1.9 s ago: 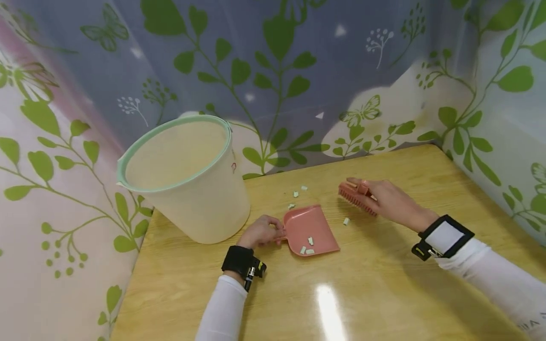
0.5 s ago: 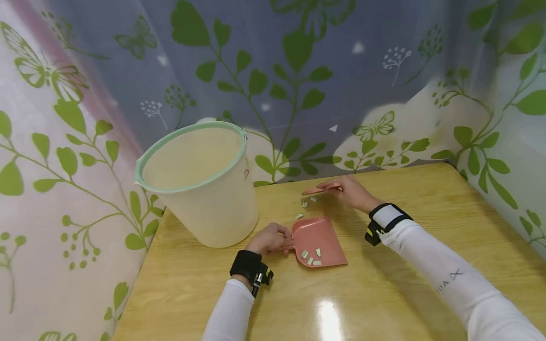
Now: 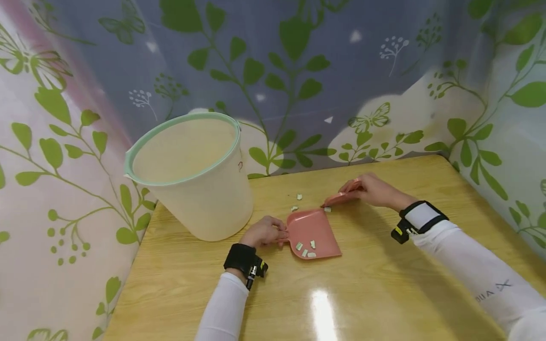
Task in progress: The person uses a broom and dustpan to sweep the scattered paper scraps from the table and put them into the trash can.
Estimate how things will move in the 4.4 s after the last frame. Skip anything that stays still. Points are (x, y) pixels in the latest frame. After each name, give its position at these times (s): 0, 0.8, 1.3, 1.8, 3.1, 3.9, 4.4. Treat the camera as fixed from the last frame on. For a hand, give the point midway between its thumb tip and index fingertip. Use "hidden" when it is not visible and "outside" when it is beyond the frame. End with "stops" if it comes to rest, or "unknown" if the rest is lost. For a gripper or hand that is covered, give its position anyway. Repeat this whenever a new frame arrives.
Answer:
small pink hand broom: (341, 197) (354, 198) (317, 218) (303, 185) (347, 202) (329, 221) (304, 200)
white paper scrap: (328, 209) (335, 224) (317, 235) hidden hidden hidden hidden
white paper scrap: (299, 197) (299, 197) (299, 197) hidden (337, 214) hidden hidden
right hand: (340, 193) (343, 199) (311, 215) (306, 186) (347, 198) (330, 216) (307, 202)

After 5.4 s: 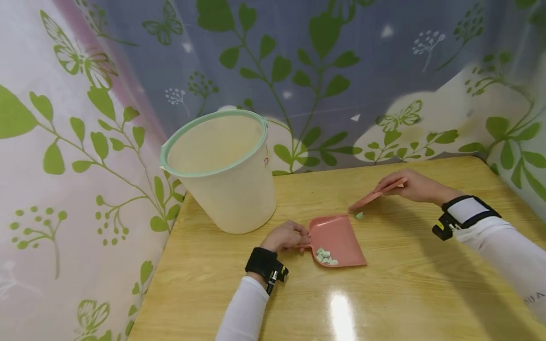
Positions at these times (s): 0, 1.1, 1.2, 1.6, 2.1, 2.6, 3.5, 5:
pink dustpan: (335, 241) (335, 231) (335, 232) (333, 231) (313, 235) (288, 243) (265, 178) (213, 143)
small pink hand broom: (372, 197) (386, 215) (380, 216) (350, 217) (345, 212) (360, 226) stops
white paper scrap: (359, 215) (365, 228) (365, 228) (340, 233) hidden hidden hidden hidden
left hand: (306, 238) (308, 229) (309, 228) (309, 228) (289, 234) (265, 245) (230, 187) (195, 163)
right hand: (371, 191) (371, 199) (365, 201) (339, 203) (341, 198) (357, 204) (354, 209) (353, 211)

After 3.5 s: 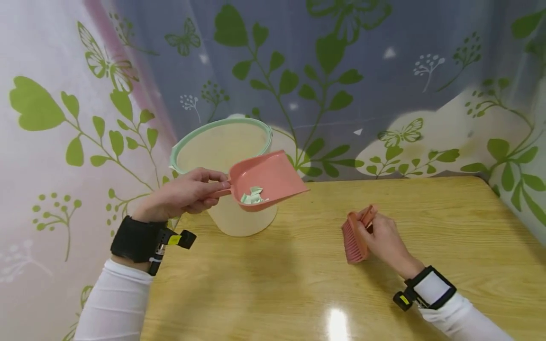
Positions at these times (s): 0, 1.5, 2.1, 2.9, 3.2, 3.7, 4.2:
pink dustpan: (266, 181) (221, 146) (224, 148) (224, 127) (273, 146) (328, 225) hidden
small pink hand broom: (356, 236) (355, 237) (354, 238) (356, 239) (363, 238) (386, 244) hidden
left hand: (233, 188) (203, 164) (203, 166) (214, 151) (250, 170) (304, 227) unknown
right hand: (352, 218) (351, 220) (351, 221) (353, 221) (363, 221) (388, 223) unknown

